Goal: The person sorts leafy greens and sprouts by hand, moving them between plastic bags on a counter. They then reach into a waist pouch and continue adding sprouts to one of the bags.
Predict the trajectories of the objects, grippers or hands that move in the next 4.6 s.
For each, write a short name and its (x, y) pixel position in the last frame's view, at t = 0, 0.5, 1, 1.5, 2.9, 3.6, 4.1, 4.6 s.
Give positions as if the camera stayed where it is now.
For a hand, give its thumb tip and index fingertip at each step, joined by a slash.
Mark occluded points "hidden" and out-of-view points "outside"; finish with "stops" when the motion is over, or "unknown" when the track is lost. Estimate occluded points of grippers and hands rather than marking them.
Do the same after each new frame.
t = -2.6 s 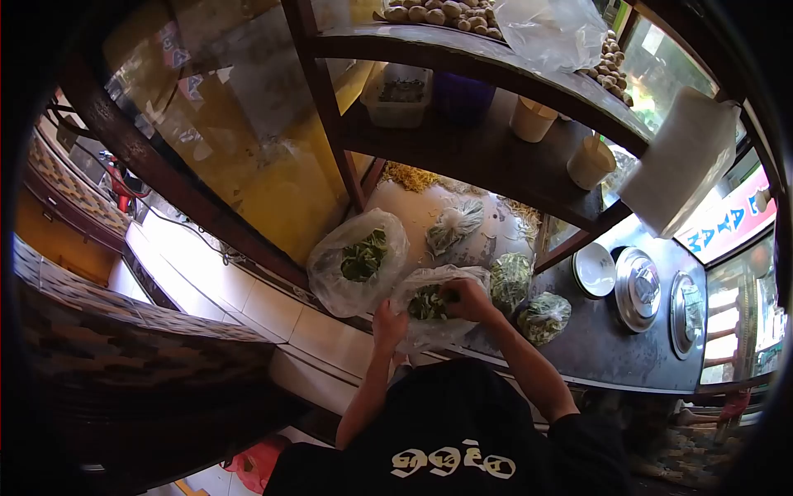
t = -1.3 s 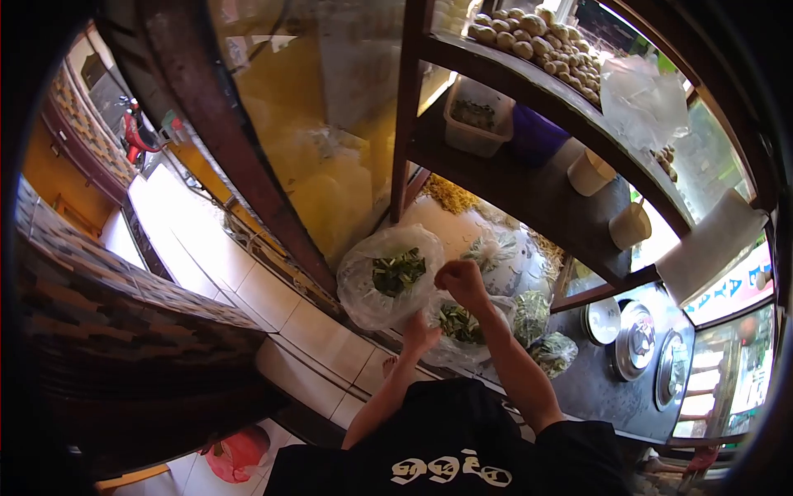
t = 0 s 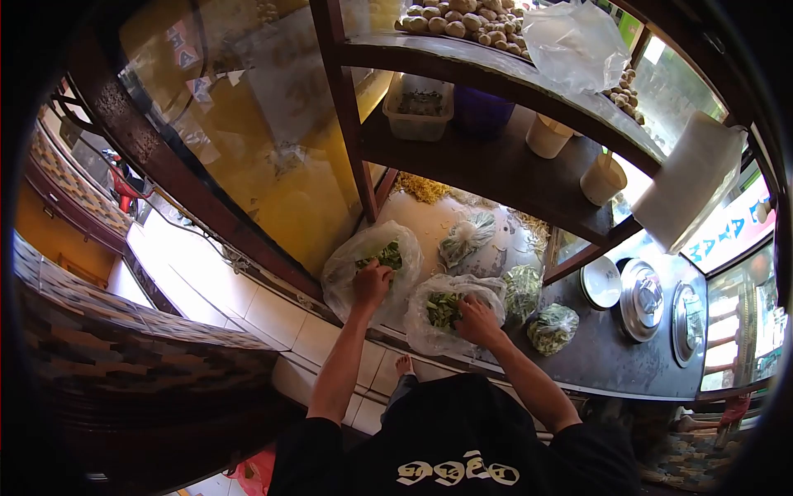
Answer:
left hand: (389, 274)/(388, 267) (413, 312)/(412, 307) (371, 300)/(368, 292) (371, 294)/(366, 288) (382, 268)/(389, 256) (430, 301)/(423, 290) (431, 321)/(420, 310) (423, 315)/(421, 312)
right hand: (458, 324)/(458, 304) (426, 298)/(418, 294) (392, 287)/(389, 286) (391, 292)/(389, 283) (536, 432)/(533, 433) (533, 345)/(531, 339) (477, 322)/(473, 319) (463, 333)/(458, 313)

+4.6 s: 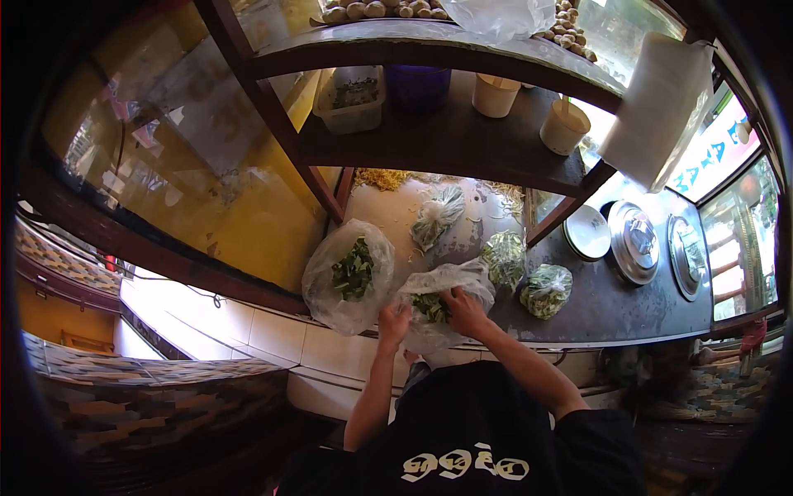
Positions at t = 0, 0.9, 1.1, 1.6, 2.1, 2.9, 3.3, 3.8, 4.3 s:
left hand: (408, 305)/(406, 302) (400, 300)/(402, 302) (403, 299)/(403, 300) (420, 305)/(402, 299) (410, 300)/(406, 301) (405, 303)/(400, 297) (421, 318)/(412, 304) stops
right hand: (453, 315)/(443, 295) (441, 294)/(440, 285) (445, 285)/(446, 277) (364, 275)/(355, 266) (433, 300)/(430, 288) (447, 294)/(449, 290) (441, 323)/(438, 295) (442, 313)/(439, 302) (419, 273)/(410, 265)

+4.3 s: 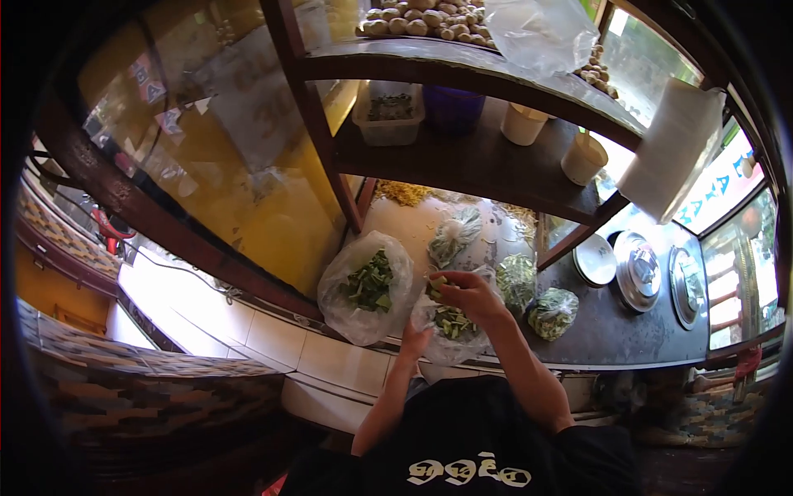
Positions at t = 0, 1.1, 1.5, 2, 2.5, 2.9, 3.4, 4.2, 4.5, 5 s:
open clear plastic bag of chopped greens: (455, 322) (453, 324) (457, 310) (462, 315) (461, 321) (459, 323) (458, 321) (455, 317) (470, 315) (458, 319)
left hand: (431, 328)/(427, 308) (427, 325)/(426, 319) (432, 320)/(429, 310) (427, 324)/(426, 318) (432, 330)/(431, 322) (430, 330)/(429, 323) (429, 328)/(434, 319) (424, 320)/(427, 307) stops
right hand: (442, 287)/(433, 279) (449, 288)/(443, 288) (467, 315)/(467, 295) (478, 312)/(474, 310) (470, 331)/(464, 321) (458, 332)/(455, 318) (449, 327)/(445, 321) (458, 313)/(458, 309) (398, 276)/(394, 269) (406, 253)/(395, 241)

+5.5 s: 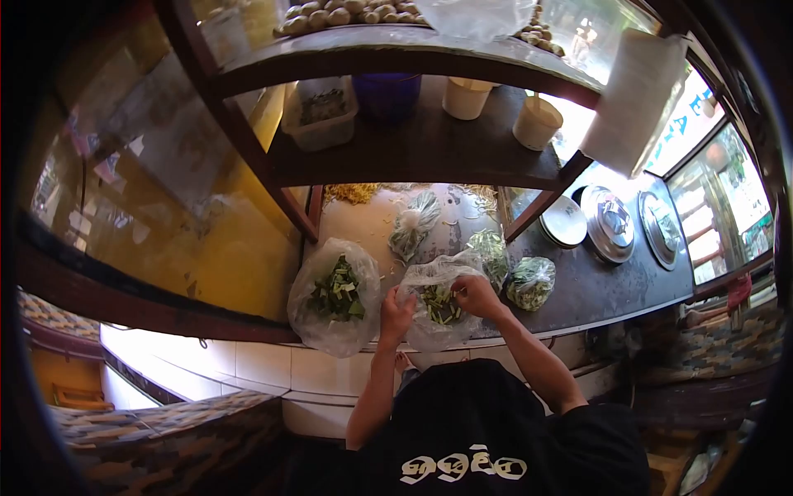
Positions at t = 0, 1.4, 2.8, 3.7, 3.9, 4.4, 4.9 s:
open clear plastic bag of chopped greens: (440, 303) (453, 303) (671, 340) hidden hidden hidden hidden
small stuffed plastic bag of greens: (529, 283) (529, 283) (529, 283) (534, 282) (537, 293) (475, 303) (431, 301)
left hand: (413, 295)/(407, 288) (416, 315)/(402, 307) (556, 320)/(556, 311) (534, 290)/(522, 266) (531, 297)/(520, 282) (481, 311)/(470, 303) (433, 299)/(427, 298)
right hand: (456, 293)/(454, 289) (375, 272)/(373, 263) (673, 344)/(685, 353) (568, 319)/(570, 309) (554, 303)/(559, 290) (487, 298)/(482, 297) (440, 299)/(443, 291)

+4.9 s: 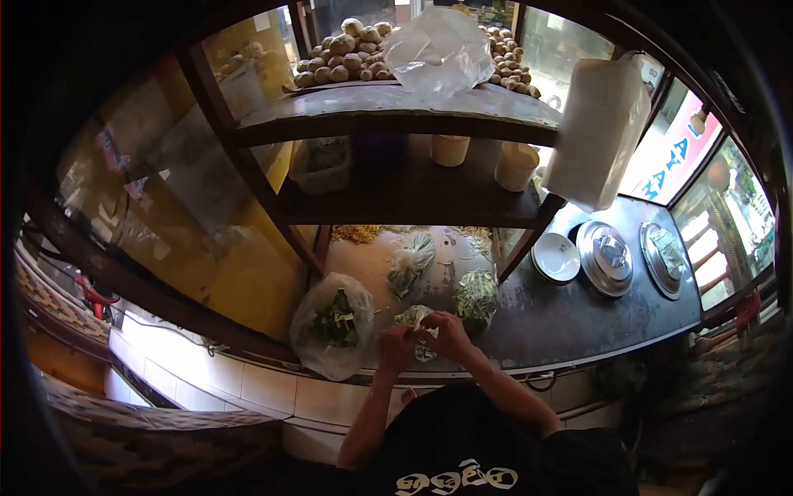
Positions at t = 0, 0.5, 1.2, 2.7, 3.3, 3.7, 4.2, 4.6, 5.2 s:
left hand: (419, 330)/(414, 330) (418, 338)/(418, 335) (415, 334)/(405, 332) (399, 331)/(397, 327) (404, 329)/(402, 318) (412, 330)/(404, 323) (406, 314)/(406, 315) (393, 325)/(394, 322) (407, 338)/(404, 339)
right hand: (424, 330)/(427, 323) (424, 334)/(431, 333) (422, 333)/(424, 330) (410, 325)/(414, 322) (417, 330)/(417, 325) (421, 325)/(421, 316) (420, 317)/(414, 309) stops

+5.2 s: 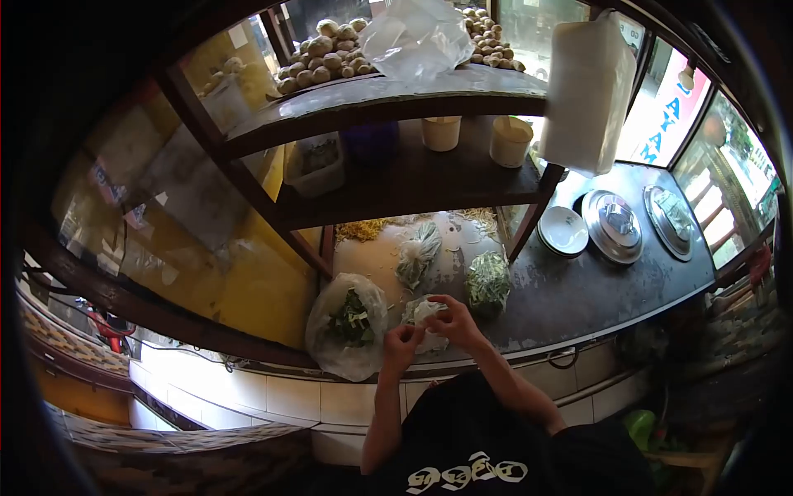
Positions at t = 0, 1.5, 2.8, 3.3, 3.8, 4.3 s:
small stuffed plastic bag of greens: (425, 325) (427, 324) (426, 326) (433, 323) (440, 318) (438, 314)
handful of dark leafy greens: hidden hidden hidden hidden (441, 297) (438, 268)
left hand: (423, 329)/(420, 330) (392, 324)/(394, 321) (398, 320)/(398, 327) (406, 318)/(403, 321) (412, 292)/(406, 294) (415, 295)/(407, 297)
right hand: (428, 320)/(429, 301) (456, 298)/(449, 302) (435, 329)/(419, 313) (451, 327)/(433, 307) (436, 305)/(433, 294) (429, 270)/(427, 264)

